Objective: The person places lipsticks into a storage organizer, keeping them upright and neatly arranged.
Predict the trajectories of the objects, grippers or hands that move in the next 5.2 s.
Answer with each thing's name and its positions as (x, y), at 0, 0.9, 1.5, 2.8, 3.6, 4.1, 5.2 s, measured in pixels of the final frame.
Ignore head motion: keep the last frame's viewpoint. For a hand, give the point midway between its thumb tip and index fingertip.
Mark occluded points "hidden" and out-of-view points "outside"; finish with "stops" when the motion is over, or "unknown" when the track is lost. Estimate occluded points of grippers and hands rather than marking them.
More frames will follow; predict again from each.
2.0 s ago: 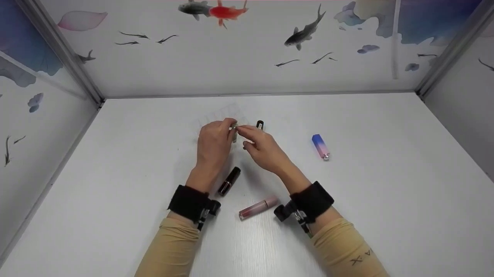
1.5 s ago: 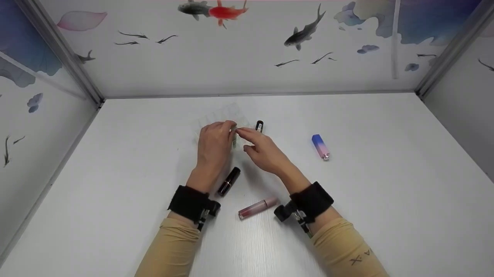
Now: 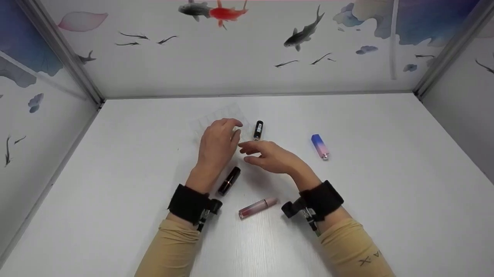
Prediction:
dusty pink lip gloss tube: (258, 208) (258, 208) (259, 207) (266, 157) (268, 135) (268, 128) (245, 123)
left hand: (244, 130) (255, 193) (253, 206) (271, 161) (273, 135) (271, 130) (250, 120)
right hand: (246, 154) (273, 191) (275, 196) (276, 153) (275, 130) (273, 126) (254, 124)

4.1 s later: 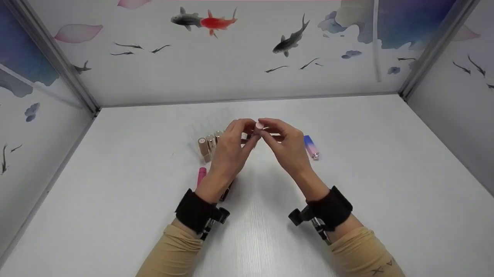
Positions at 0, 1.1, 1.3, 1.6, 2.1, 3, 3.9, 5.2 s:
dusty pink lip gloss tube: (258, 129) (236, 126) (235, 126) (235, 127) (233, 128) (233, 133) stops
left hand: (261, 132) (241, 123) (241, 123) (240, 124) (239, 125) (236, 127) (236, 128) (229, 187)
right hand: (263, 128) (245, 126) (245, 127) (244, 127) (244, 130) (243, 134) (240, 141) (237, 176)

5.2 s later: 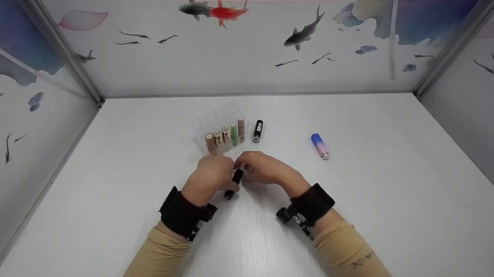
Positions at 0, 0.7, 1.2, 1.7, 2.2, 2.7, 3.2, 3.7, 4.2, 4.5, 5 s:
black lipstick with gold band: (234, 184) (239, 180) (240, 179) (248, 165) (251, 140) (254, 123) (251, 116) (248, 116) (248, 120) stops
left hand: (235, 184) (236, 188) (236, 189) (245, 175) (253, 145) (258, 124) (257, 116) (253, 116) (249, 117) stops
right hand: (244, 173) (246, 175) (247, 176) (253, 165) (257, 138) (261, 122) (259, 117) (258, 118) (257, 122) stops

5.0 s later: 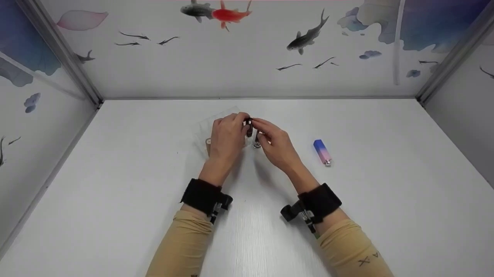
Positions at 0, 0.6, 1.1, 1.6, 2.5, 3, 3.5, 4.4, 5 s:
hot pink lipstick: hidden hidden hidden hidden (206, 185) (206, 185) (207, 185) (216, 171) (222, 139)
left hand: (251, 123) (252, 124) (253, 128) (253, 127) (224, 154) (207, 190) (208, 199) (216, 174) (228, 134)
right hand: (259, 128) (258, 131) (258, 134) (258, 132) (233, 153) (220, 177) (214, 182) (223, 174) (224, 144)

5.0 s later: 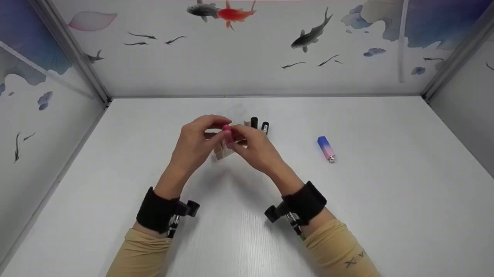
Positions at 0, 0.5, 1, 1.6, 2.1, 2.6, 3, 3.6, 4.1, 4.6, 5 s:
hot pink lipstick: (228, 135) (222, 129) (212, 123) (211, 127) (211, 131) (211, 135) stops
left hand: (234, 130) (227, 122) (218, 117) (216, 120) (215, 124) (216, 128) (215, 132) (215, 133) (215, 127) (237, 129) (264, 144)
right hand: (230, 140) (228, 129) (224, 125) (222, 128) (221, 131) (218, 134) (218, 137) (219, 138) (232, 128) (273, 120) (286, 130)

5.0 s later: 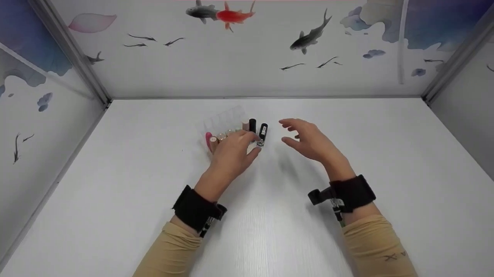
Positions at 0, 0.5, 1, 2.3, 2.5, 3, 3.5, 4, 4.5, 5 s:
black lipstick with silver end and white label: (262, 134) (262, 134) (266, 139) (264, 128) (262, 126) (260, 125) (251, 123) (233, 114) (220, 116) (217, 120)
left hand: (262, 146) (269, 150) (268, 149) (271, 127) (270, 125) (268, 123) (256, 113) (238, 106) (228, 109) (224, 111)
right hand: (285, 131) (273, 137) (268, 138) (267, 136) (266, 134) (262, 133) (256, 128) (246, 120) (232, 117) (229, 120)

